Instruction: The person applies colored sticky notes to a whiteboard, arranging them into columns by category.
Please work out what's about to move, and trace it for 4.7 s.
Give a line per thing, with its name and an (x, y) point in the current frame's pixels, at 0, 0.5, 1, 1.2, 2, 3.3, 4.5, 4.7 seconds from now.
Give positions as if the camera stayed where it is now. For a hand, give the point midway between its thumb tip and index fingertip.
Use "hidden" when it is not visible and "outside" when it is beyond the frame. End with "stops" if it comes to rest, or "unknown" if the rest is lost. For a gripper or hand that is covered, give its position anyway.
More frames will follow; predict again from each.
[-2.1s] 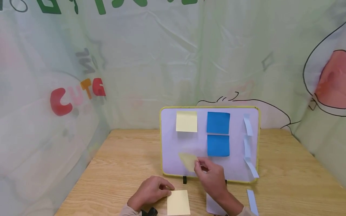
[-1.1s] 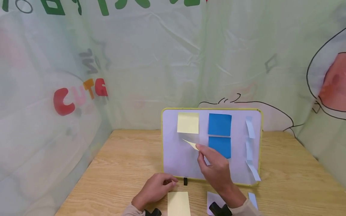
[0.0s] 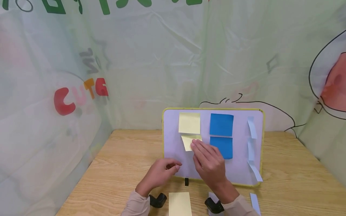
left hand: (189, 166) (188, 160) (186, 152) (185, 150) (189, 146) (191, 147) stops

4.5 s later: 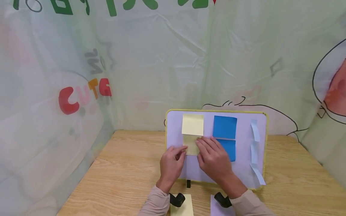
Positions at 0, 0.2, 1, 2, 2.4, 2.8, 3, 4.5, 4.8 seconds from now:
left hand: (194, 149) (194, 149) (193, 150) (193, 150) (191, 155) (188, 175) (187, 181) (182, 206) (184, 205)
right hand: (205, 146) (198, 146) (194, 148) (206, 146) (205, 153) (196, 172) (193, 181) (190, 205) (190, 199)

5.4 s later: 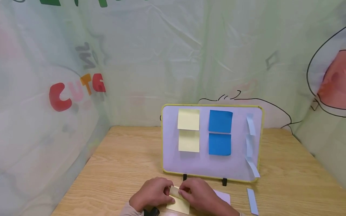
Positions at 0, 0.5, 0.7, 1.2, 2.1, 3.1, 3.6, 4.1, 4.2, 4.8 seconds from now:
yellow sticky note: (176, 192) (177, 189) (178, 190) (179, 188) (185, 180) (192, 169) (191, 166) (188, 159) stops
left hand: (180, 197) (182, 191) (183, 192) (183, 191) (182, 191) (182, 192) (184, 189) (186, 175) (187, 169) (191, 158)
right hand: (186, 193) (188, 191) (188, 191) (190, 187) (197, 176) (205, 166) (205, 164) (201, 163) (201, 165) (196, 168)

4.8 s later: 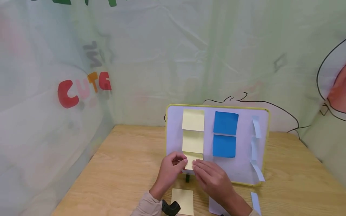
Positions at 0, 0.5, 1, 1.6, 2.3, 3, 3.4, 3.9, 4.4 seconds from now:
right hand: (200, 169) (197, 171) (196, 167) (197, 167) (191, 163) (203, 165) (190, 162) (199, 165) (212, 167)

